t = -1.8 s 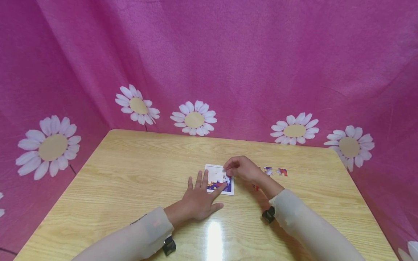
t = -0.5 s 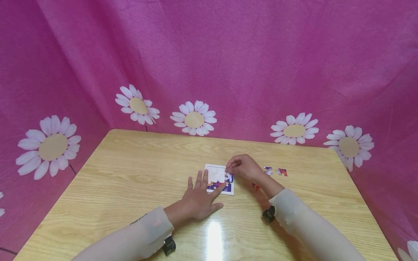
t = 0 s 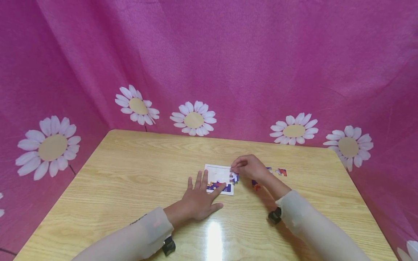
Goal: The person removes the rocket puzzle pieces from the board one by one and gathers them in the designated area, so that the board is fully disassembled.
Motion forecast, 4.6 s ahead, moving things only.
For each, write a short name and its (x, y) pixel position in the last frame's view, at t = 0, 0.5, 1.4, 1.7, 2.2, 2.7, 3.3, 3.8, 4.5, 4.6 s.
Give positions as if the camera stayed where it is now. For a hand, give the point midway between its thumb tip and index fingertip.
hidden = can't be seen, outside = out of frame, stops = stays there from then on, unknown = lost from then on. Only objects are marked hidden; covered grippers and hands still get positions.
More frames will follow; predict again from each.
white and purple puzzle piece: (234, 178) (241, 179) (256, 182) (263, 183) (276, 186) (285, 188) stops
right hand: (234, 167) (241, 168) (255, 171) (262, 172) (274, 174) (282, 176) (283, 177) (283, 176) (270, 171) (267, 171)

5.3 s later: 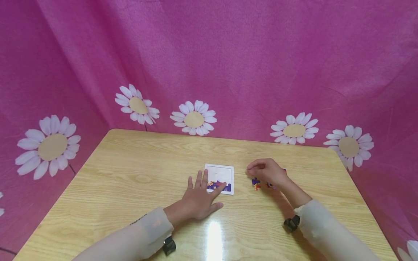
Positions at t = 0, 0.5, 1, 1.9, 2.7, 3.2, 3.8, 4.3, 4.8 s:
right hand: (249, 168) (232, 168) (219, 169) (219, 169) (217, 171) (211, 175) stops

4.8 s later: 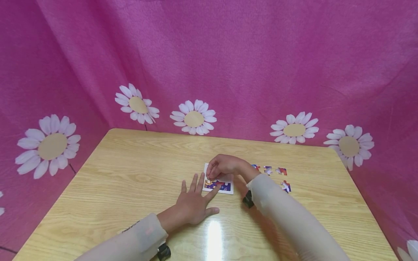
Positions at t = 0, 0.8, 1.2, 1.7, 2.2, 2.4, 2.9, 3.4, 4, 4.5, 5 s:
yellow and purple corner puzzle piece: (209, 184) (209, 184) (210, 182) (214, 180) (221, 178) (225, 178) (236, 182) (247, 188) (257, 194) (262, 200) (261, 202)
right hand: (212, 175) (211, 178) (211, 176) (214, 174) (221, 172) (225, 172) (235, 175) (245, 180) (254, 186) (260, 191) (260, 193)

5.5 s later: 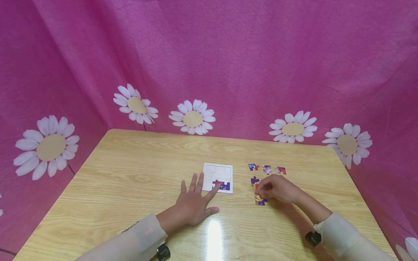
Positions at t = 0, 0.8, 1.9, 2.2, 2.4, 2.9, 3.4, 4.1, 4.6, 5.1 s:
right hand: (259, 192) (244, 178) (219, 169) (219, 169) (219, 170) (217, 172) (217, 173) (218, 175) (217, 172) (222, 169)

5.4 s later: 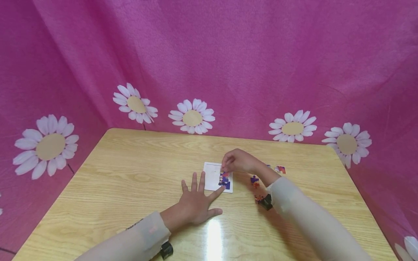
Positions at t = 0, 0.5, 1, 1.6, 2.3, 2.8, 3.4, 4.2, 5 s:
red and purple edge puzzle piece: (224, 177) (232, 179) (244, 182) (260, 189) (273, 200) stops
right hand: (225, 168) (232, 168) (243, 171) (259, 178) (271, 188) (271, 188) (271, 188) (261, 184) (236, 175)

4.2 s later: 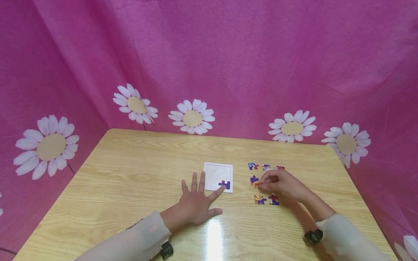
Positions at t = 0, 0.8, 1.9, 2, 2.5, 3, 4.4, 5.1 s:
right hand: (261, 184) (236, 175) (224, 177) stops

